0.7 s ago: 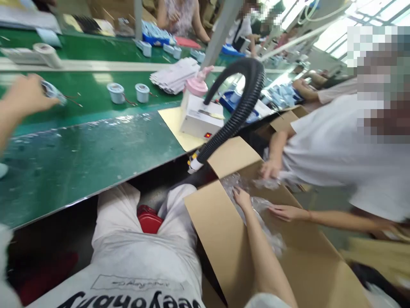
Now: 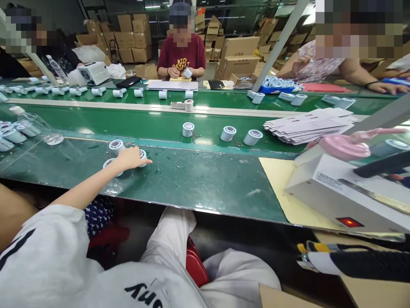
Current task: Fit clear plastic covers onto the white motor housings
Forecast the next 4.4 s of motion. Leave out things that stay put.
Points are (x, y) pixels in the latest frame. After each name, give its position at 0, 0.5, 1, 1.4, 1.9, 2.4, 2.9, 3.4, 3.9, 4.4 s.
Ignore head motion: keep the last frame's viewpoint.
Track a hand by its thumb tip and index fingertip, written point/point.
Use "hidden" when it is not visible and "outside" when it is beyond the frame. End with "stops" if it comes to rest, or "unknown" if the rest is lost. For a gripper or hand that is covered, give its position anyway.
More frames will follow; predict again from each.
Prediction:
white motor housing: (140, 157) (206, 248) (221, 256) (227, 261) (228, 272) (228, 275) (227, 279) (227, 273) (229, 267) (228, 275)
clear plastic cover: hidden (234, 254) (233, 268) (242, 277) (242, 287) (239, 285) (237, 290) (236, 283) (239, 280) (235, 287)
left hand: (151, 160)/(138, 155) (222, 240)/(217, 246) (222, 284)/(231, 251) (223, 281)/(236, 249) (219, 297)/(243, 260) (215, 296)/(245, 265) (214, 299)/(248, 271) (220, 293)/(243, 263) (226, 290)/(238, 247) (213, 286)/(240, 257)

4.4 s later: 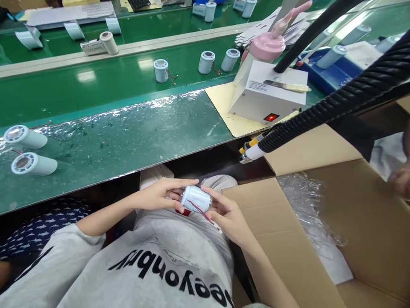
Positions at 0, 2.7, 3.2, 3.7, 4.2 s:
white motor housing: (196, 199) (134, 78) stops
white motor housing: hidden (76, 128) (176, 189) (185, 190) (188, 189)
clear plastic cover: (205, 204) (136, 86) stops
clear plastic cover: hidden hidden (198, 183) (199, 191) (204, 193)
left hand: (185, 214)/(201, 183) (86, 119)/(80, 124) (186, 183)/(187, 183) (190, 206)/(195, 180) (188, 203)/(195, 174)

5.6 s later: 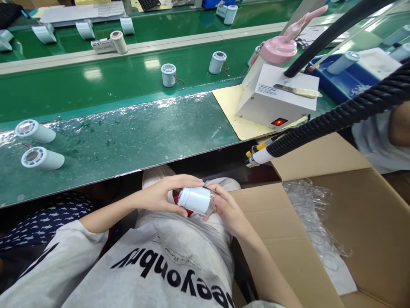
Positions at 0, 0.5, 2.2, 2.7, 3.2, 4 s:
white motor housing: (195, 199) (195, 202) (133, 76) (141, 79) stops
white motor housing: (35, 132) (35, 132) hidden (37, 138) (129, 145) (192, 188)
clear plastic cover: (208, 203) (207, 204) (137, 81) (142, 84) stops
left hand: (188, 219)/(207, 185) (187, 218)/(206, 190) (145, 68)/(128, 66) (49, 119)/(24, 120) (126, 128)/(134, 138) (194, 206)/(199, 179)
right hand: (212, 194)/(203, 194) (210, 184)/(197, 208) (325, 181)/(321, 180) unknown

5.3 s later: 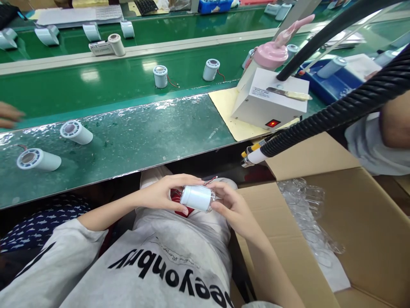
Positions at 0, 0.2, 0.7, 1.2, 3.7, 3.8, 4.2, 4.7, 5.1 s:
white motor housing: (196, 198) (196, 198) (196, 200) (195, 197) (147, 78) stops
white motor housing: (38, 160) (38, 160) (38, 160) (38, 160) (62, 151) (100, 156) (177, 193) (190, 196) (192, 194)
clear plastic cover: (210, 199) (209, 200) (209, 204) (206, 199) (148, 83) stops
clear plastic cover: hidden hidden hidden hidden hidden (224, 192) (198, 190) (205, 198) (207, 198)
left hand: (189, 216)/(207, 184) (189, 216)/(207, 184) (188, 217)/(207, 187) (190, 213)/(204, 184) (63, 149)/(52, 137) (87, 154)/(103, 146) (185, 194)/(186, 190) (190, 213)/(202, 186) (190, 207)/(197, 178)
right hand: (208, 201)/(205, 189) (210, 195)/(205, 189) (211, 186)/(201, 195) (212, 184)/(193, 201) unknown

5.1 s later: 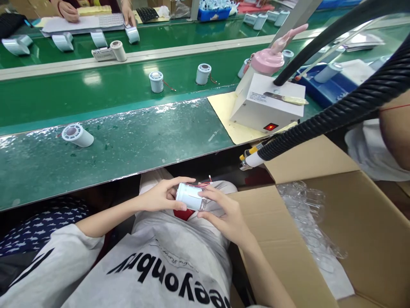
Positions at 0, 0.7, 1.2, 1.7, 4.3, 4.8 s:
white motor housing: (190, 197) (187, 200) (188, 203) (188, 207) (137, 77) (137, 77)
white motor housing: (78, 135) (78, 135) (78, 135) (78, 135) hidden (112, 144)
clear plastic cover: (206, 201) (204, 203) (203, 207) (202, 210) (138, 83) (138, 83)
left hand: (188, 210)/(196, 181) (185, 221)/(200, 186) (184, 224)/(202, 192) (183, 224)/(201, 196) unknown
right hand: (196, 210)/(195, 195) (200, 210)/(198, 191) (205, 197)/(199, 198) (203, 189)/(192, 203) (282, 191)/(286, 190) unknown

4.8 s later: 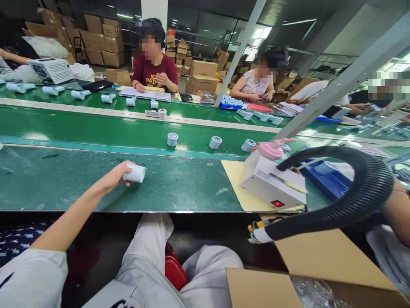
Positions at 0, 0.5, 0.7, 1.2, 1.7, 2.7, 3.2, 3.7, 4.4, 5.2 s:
white motor housing: (134, 173) (171, 222) (186, 238) (190, 246) (200, 251) (201, 259) (202, 260) (202, 263) (229, 251) (245, 264)
clear plastic cover: hidden hidden (266, 300) (201, 255) (210, 260) (212, 271) (210, 273) (207, 275) (226, 261) (242, 273)
left hand: (137, 170)/(136, 169) (181, 206)/(180, 215) (195, 224)/(191, 231) (194, 249)/(196, 245) (192, 273)/(207, 243) (187, 284)/(209, 249) (186, 286)/(209, 251) (185, 285)/(209, 252) (219, 254)/(224, 231) (228, 266)/(238, 237)

